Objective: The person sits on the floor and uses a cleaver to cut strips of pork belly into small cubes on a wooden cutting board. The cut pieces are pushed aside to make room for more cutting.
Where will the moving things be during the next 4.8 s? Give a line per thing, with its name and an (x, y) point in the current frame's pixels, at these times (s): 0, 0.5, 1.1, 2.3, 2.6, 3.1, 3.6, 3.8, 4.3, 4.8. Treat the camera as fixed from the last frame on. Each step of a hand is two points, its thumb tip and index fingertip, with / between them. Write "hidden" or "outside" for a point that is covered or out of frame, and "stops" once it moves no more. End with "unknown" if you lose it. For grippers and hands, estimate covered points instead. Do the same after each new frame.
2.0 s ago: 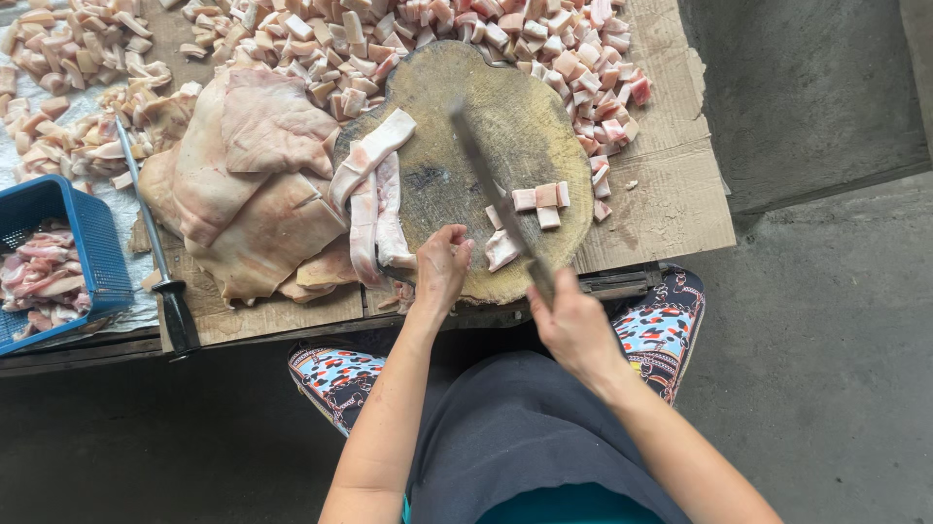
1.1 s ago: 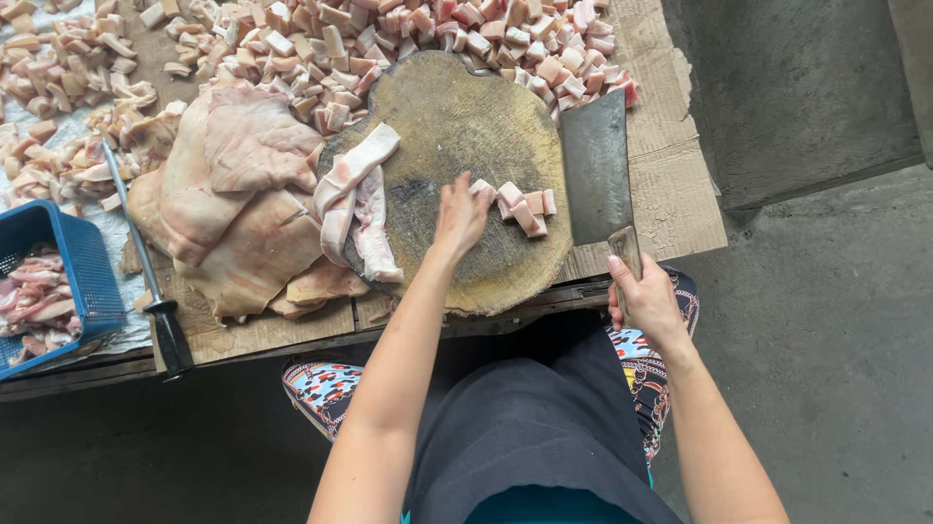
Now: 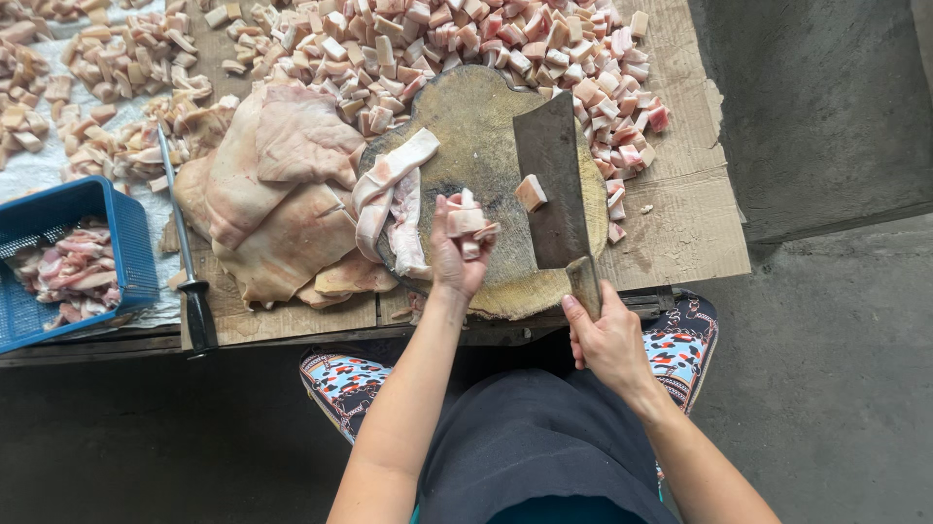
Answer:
metal cleaver: (555, 192) (512, 214) (560, 233) (610, 225) (607, 225) (557, 216) (556, 184) (547, 216) (536, 232) (534, 233)
handful of pork belly cubes: (468, 223) (459, 237) (285, 14) hidden hidden hidden hidden hidden hidden hidden
smooth pork belly strip: (394, 166) (394, 166) (394, 166) (474, 195) (523, 251) (516, 250) stops
left hand: (440, 204)/(462, 203) (437, 221)/(435, 211) (259, 53)/(175, 20) (476, 195)/(484, 200) (496, 253)/(480, 249) (480, 263)/(469, 257) (479, 263)/(470, 258) (479, 267)/(471, 259) (484, 264)/(476, 258) (497, 265)/(486, 258)
right hand: (565, 299)/(572, 305) (545, 317)/(560, 308) (579, 308)/(601, 300) (611, 304)/(627, 314) (616, 297)/(626, 306) (576, 283)/(600, 281) (573, 279)/(591, 275) (575, 295)/(588, 298) (558, 298)/(578, 294) (553, 299)/(574, 290)

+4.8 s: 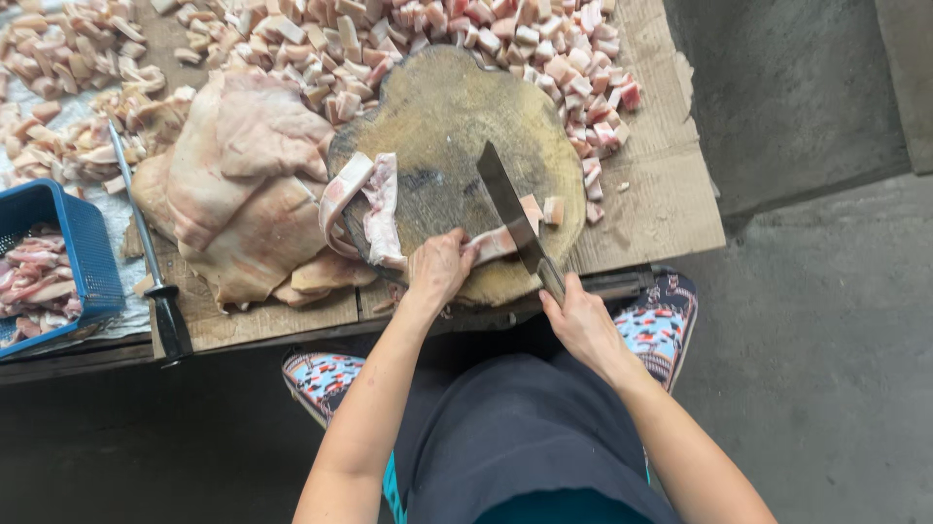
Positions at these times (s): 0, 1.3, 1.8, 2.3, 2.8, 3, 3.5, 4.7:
metal cleaver: (515, 215) (500, 223) (526, 150) (521, 130) (496, 179) (494, 172) (553, 168) (504, 191)
smooth pork belly strip: (497, 242) (489, 247) (485, 251) (483, 250) (485, 254) (486, 252) (500, 232) (396, 193)
left hand: (478, 250)/(467, 244) (460, 261)/(448, 248) (455, 268)/(446, 257) (465, 264)/(456, 255) (471, 260)/(464, 248) (472, 260)/(460, 244) (473, 250)/(465, 233) (369, 186)/(384, 176)
right hand: (536, 281)/(556, 271) (530, 293)/(552, 285) (546, 281)/(561, 275) (550, 274)/(564, 271) (541, 284)/(553, 281) (529, 295)/(542, 283) (576, 270)/(585, 268) (536, 298)/(545, 293)

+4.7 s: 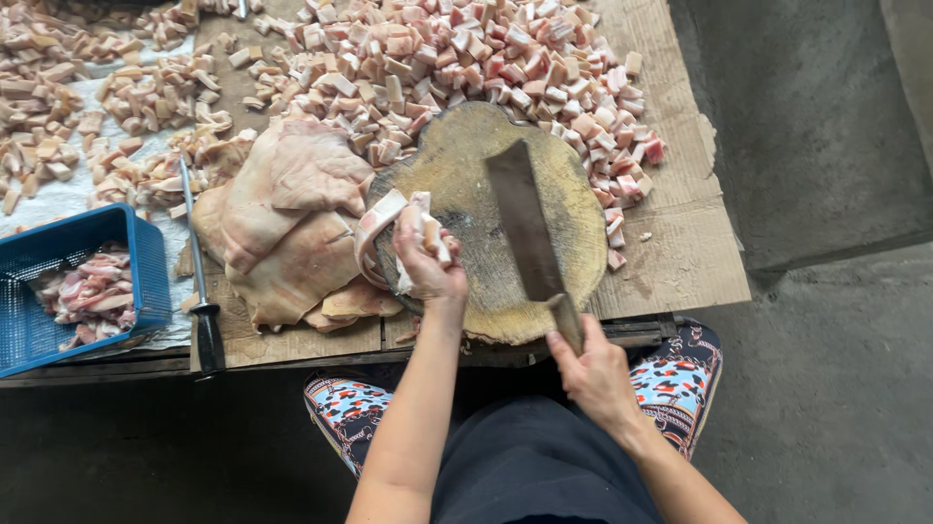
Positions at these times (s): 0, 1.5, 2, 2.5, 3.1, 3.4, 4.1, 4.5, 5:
metal cleaver: (528, 233) (585, 249) (587, 197) (564, 236) (543, 235) (588, 153) (543, 174) (520, 216) (507, 267)
ragged pork belly strip: (404, 272) (490, 222) (513, 282) (503, 293) (499, 280) (503, 273) (491, 284) (494, 276) (483, 279)
left hand: (403, 222)/(417, 214) (502, 210)/(494, 196) (478, 291)/(469, 274) (471, 300)/(461, 283) (469, 297)/(462, 281) (477, 292)/(470, 278) (474, 294)/(467, 278) (476, 287)/(475, 273) (469, 280)/(468, 273)
right hand: (554, 337)/(564, 333) (594, 330)/(611, 314) (604, 302)/(622, 285) (584, 308)/(599, 314) (572, 307)/(591, 301) (587, 279)/(602, 279) (554, 305)/(570, 295) (557, 309)/(571, 300) (547, 339)/(566, 332)

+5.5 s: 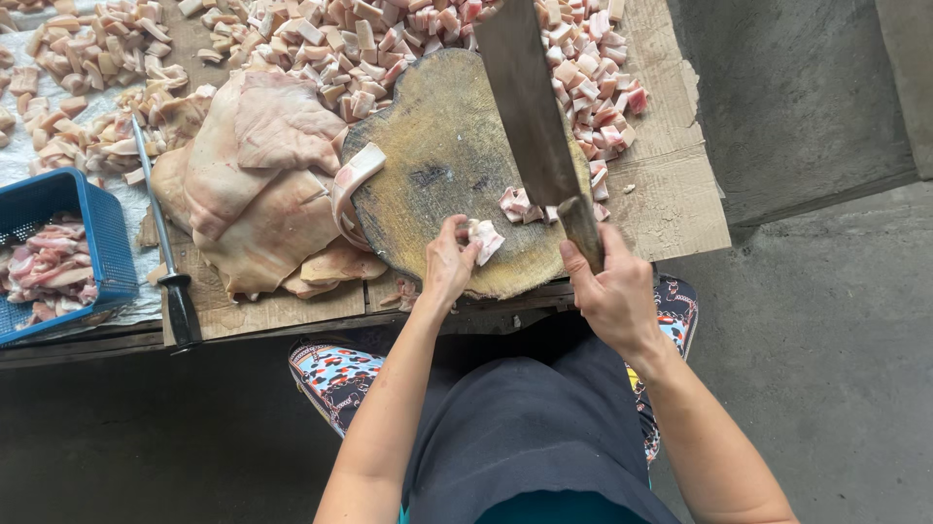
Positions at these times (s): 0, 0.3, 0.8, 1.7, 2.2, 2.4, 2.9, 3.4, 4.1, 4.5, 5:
metal cleaver: (534, 116) (489, 201) (507, 252) (552, 129) (543, 193) (537, 199) (528, 201) (546, 209) (559, 203) (602, 201) (579, 175)
ragged pork belly strip: (487, 237) (487, 239) (481, 247) (484, 221) (515, 205) (514, 197) (328, 239) hidden hidden hidden hidden
smooth pork belly strip: (347, 182) (347, 182) (347, 182) (347, 182) (347, 182) (347, 182) (347, 182) (347, 182) (333, 219) (489, 228) (488, 232)
left hand: (476, 242)/(464, 220) (462, 243)/(449, 228) (478, 254)/(469, 242) (443, 244)/(451, 233) (510, 200)/(492, 182) (533, 199)/(508, 179) (321, 231)/(312, 221) (299, 132)/(259, 117) (336, 185)/(349, 196) (472, 205)/(464, 202) (444, 253)/(432, 237)
right hand: (568, 248)/(576, 245) (519, 286)/(540, 273) (546, 327)/(566, 323) (569, 244)/(575, 244) (558, 275)/(575, 277) (534, 273)/(541, 281) (555, 291)/(570, 278) (568, 287)/(589, 281) (576, 283)/(594, 283) (604, 280)/(616, 288) (597, 255)/(613, 257)

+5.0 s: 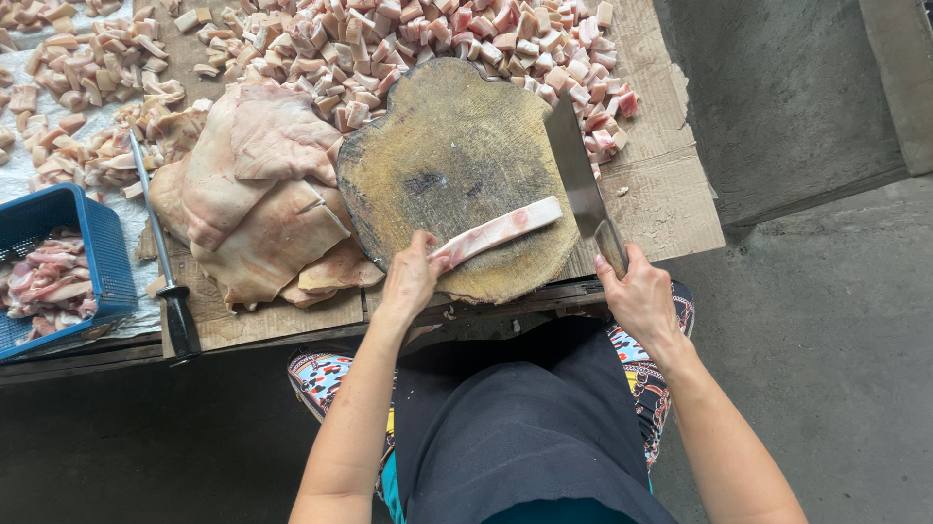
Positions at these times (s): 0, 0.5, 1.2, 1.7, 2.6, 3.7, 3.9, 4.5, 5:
metal cleaver: (579, 176) (547, 183) (539, 180) (519, 190) (531, 118) (535, 117) (484, 209) (468, 219) (467, 175)
smooth pork belly strip: (490, 234) (485, 231) (483, 245) (476, 239) (481, 240) (488, 236) (492, 237) (500, 227) (515, 214)
left hand: (446, 256)/(434, 241) (435, 252)/(435, 243) (442, 258)/(442, 247) (444, 255)/(442, 245) (459, 255)/(456, 245) (471, 245)/(463, 240) (469, 243)/(462, 237) (443, 236)/(439, 223) (475, 253)/(462, 249)
right hand: (598, 255)/(614, 257) (571, 260)/(591, 260) (567, 250)/(582, 248) (552, 262)/(568, 261) (544, 249)/(561, 246) (549, 250)/(565, 249) (517, 280)/(537, 271) (509, 294)/(531, 284) (502, 245)/(513, 243)

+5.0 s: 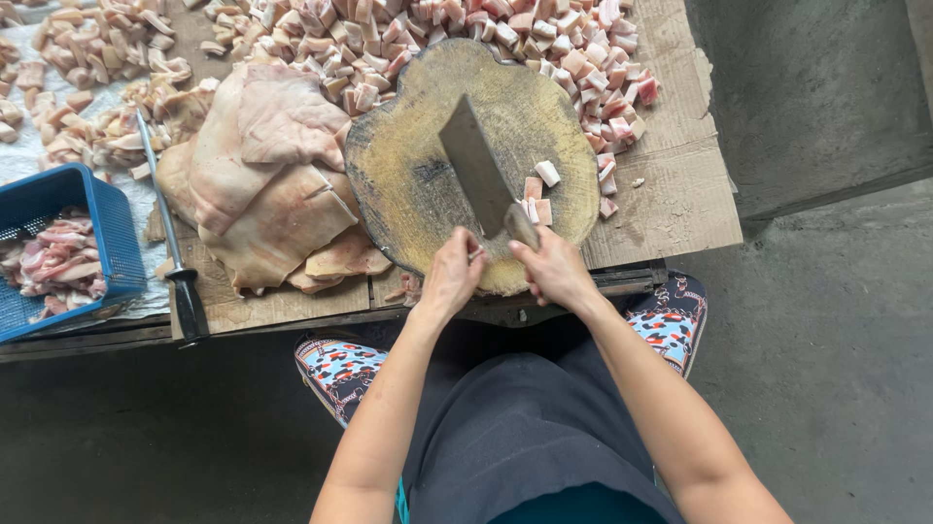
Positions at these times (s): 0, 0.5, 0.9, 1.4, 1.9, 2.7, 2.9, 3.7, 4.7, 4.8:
metal cleaver: (480, 172) (574, 185) (548, 195) (454, 189) (537, 212) (545, 202) (548, 202) (550, 196) (544, 183) (545, 183)
smooth pork belly strip: (528, 214) (539, 205) (527, 186) (424, 191) (331, 149) hidden hidden hidden hidden hidden
flat slab of pork belly: (292, 121) (292, 121) (292, 121) (292, 121) (292, 121) (304, 135) (305, 137) (367, 93) (486, 193) (485, 196)
left hand: (484, 251)/(471, 247) (532, 238)/(529, 159) (535, 219)/(517, 157) (404, 175)/(411, 166) (287, 136)/(319, 124) (275, 145)/(232, 151) (282, 138)/(247, 120) (392, 139)/(394, 143) (452, 239)/(440, 225) (445, 255)/(427, 226)
right hand: (513, 245)/(524, 243) (587, 267)/(601, 270) (555, 274)/(562, 275) (508, 292)/(522, 274) (561, 291)/(581, 282) (564, 284)/(586, 274) (570, 284)/(589, 277) (567, 280)/(587, 272) (568, 259)/(586, 259) (566, 258)/(580, 260)

